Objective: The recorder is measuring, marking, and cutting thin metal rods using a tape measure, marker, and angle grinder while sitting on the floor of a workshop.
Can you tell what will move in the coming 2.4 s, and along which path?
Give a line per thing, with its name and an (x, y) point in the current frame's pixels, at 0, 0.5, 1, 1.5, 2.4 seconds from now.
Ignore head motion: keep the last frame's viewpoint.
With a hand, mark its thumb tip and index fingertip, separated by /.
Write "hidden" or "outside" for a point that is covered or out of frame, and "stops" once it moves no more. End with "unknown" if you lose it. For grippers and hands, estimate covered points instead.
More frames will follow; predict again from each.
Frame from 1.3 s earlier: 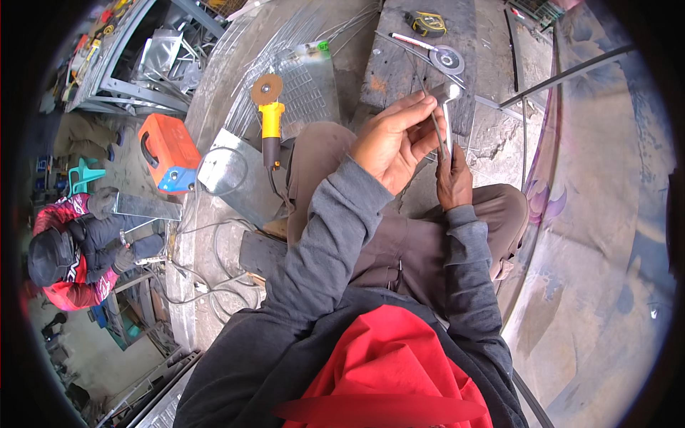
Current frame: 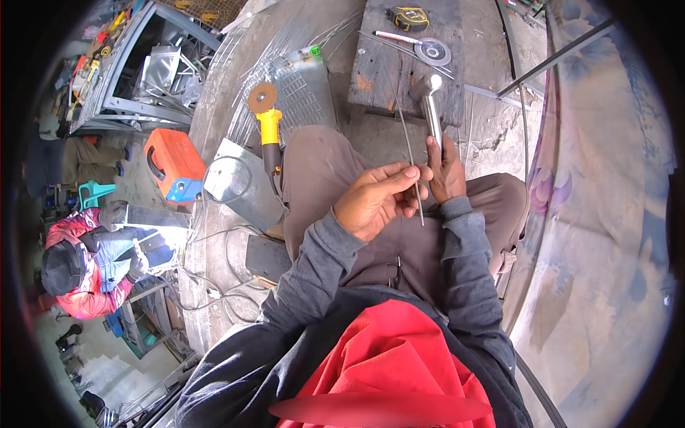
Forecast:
thin metal rod: (411, 160) (419, 142) (420, 119) (420, 156) (399, 115)
steel hammer with shiny handle: (432, 113) (435, 115) (433, 97) (434, 115) (431, 108)
left hand: (409, 167)/(426, 172) (401, 134)/(421, 133) (394, 106)/(415, 102) (407, 153)/(420, 157) (415, 165)/(413, 165)

